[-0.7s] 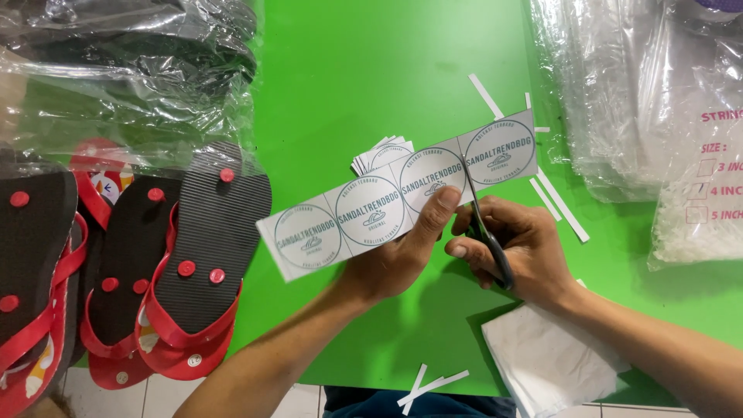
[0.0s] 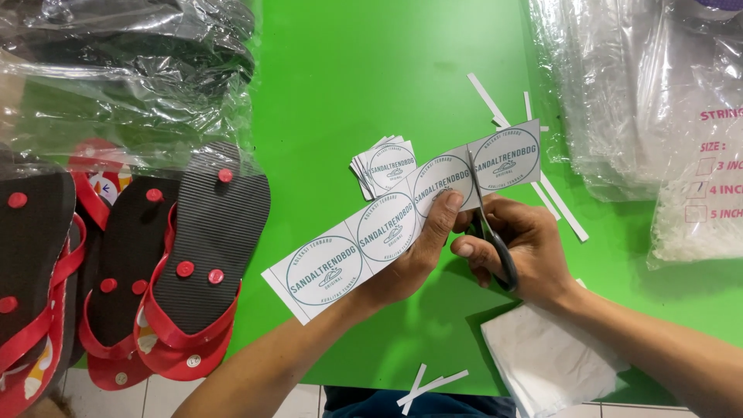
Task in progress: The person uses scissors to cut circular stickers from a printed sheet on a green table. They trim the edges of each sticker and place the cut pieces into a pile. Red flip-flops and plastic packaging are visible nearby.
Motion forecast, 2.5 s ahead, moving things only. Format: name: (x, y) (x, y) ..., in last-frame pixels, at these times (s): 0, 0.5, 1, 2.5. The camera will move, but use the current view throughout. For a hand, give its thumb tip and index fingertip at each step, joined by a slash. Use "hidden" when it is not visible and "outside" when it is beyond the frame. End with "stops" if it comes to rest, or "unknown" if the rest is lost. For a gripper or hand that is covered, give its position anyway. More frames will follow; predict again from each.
black-handled scissors: (492, 238) (493, 238) (495, 236) (483, 221)
printed sticker strip: (406, 215) (407, 215) (411, 215) (376, 211)
left hand: (463, 189)/(475, 210) (457, 190)/(472, 207) (462, 196)/(474, 212) (449, 182)/(441, 227)
right hand: (455, 248)/(458, 234) (453, 247)/(462, 238) (460, 245)/(472, 238) (447, 222)/(459, 229)

